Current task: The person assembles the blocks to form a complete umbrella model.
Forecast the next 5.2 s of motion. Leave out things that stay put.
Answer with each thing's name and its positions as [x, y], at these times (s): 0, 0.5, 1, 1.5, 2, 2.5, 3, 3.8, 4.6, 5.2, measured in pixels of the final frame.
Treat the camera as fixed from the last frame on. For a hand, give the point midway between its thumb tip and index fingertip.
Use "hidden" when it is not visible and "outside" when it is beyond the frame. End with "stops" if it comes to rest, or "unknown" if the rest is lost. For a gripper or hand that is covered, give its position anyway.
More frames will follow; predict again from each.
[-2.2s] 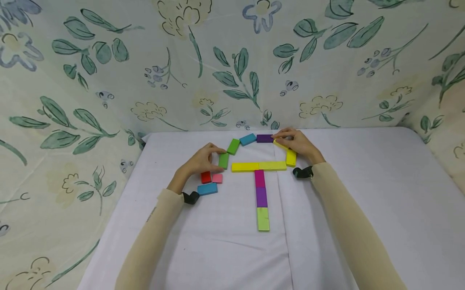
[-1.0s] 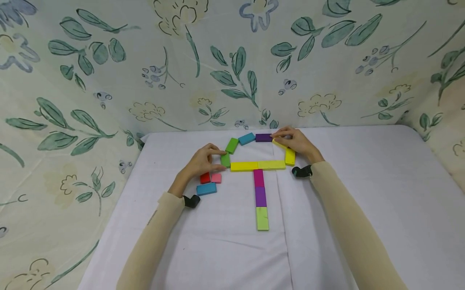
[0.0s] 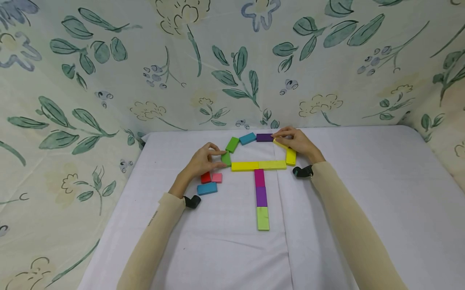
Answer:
red rectangular block: [206, 176] [206, 176] [206, 176] [206, 176] [206, 176] [206, 176] [206, 176] [206, 176] [195, 173] [224, 208]
left hand: [229, 159] [212, 163] [208, 171] [208, 172] [207, 174] [214, 164] [217, 163] [205, 174] [200, 173] [228, 209]

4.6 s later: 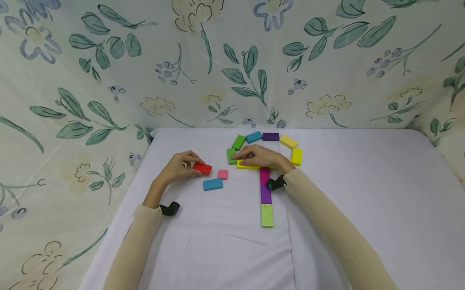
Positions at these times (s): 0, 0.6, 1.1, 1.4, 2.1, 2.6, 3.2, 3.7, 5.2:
red rectangular block: [202, 168] [230, 203] [247, 224] [247, 225] [255, 228] [255, 229] [256, 232] stops
left hand: [207, 169] [234, 204] [252, 227] [252, 227] [257, 229] [256, 229] [257, 232] stops

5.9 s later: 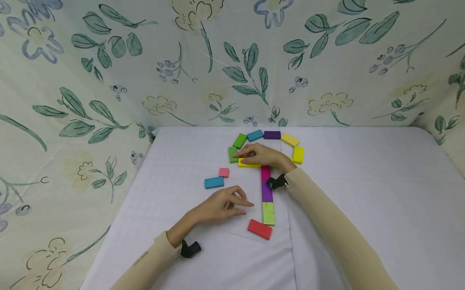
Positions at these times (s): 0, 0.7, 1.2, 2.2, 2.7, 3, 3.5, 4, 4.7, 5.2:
blue rectangular block: [214, 183] [214, 183] [218, 187] [239, 219] stops
left hand: [252, 211] [213, 186] [217, 187] [239, 218] [240, 218] [240, 218] [241, 217] [241, 216] [223, 177] [225, 174]

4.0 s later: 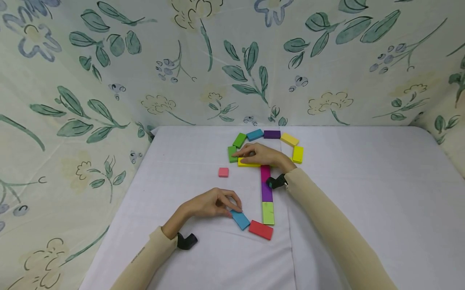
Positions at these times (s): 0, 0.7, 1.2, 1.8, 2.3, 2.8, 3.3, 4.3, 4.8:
small pink square block: [224, 172] [224, 172] [223, 172] [224, 172] [225, 184] [223, 199] [228, 202] stops
left hand: [241, 216] [222, 176] [225, 173] [227, 173] [228, 184] [226, 199] [231, 201] stops

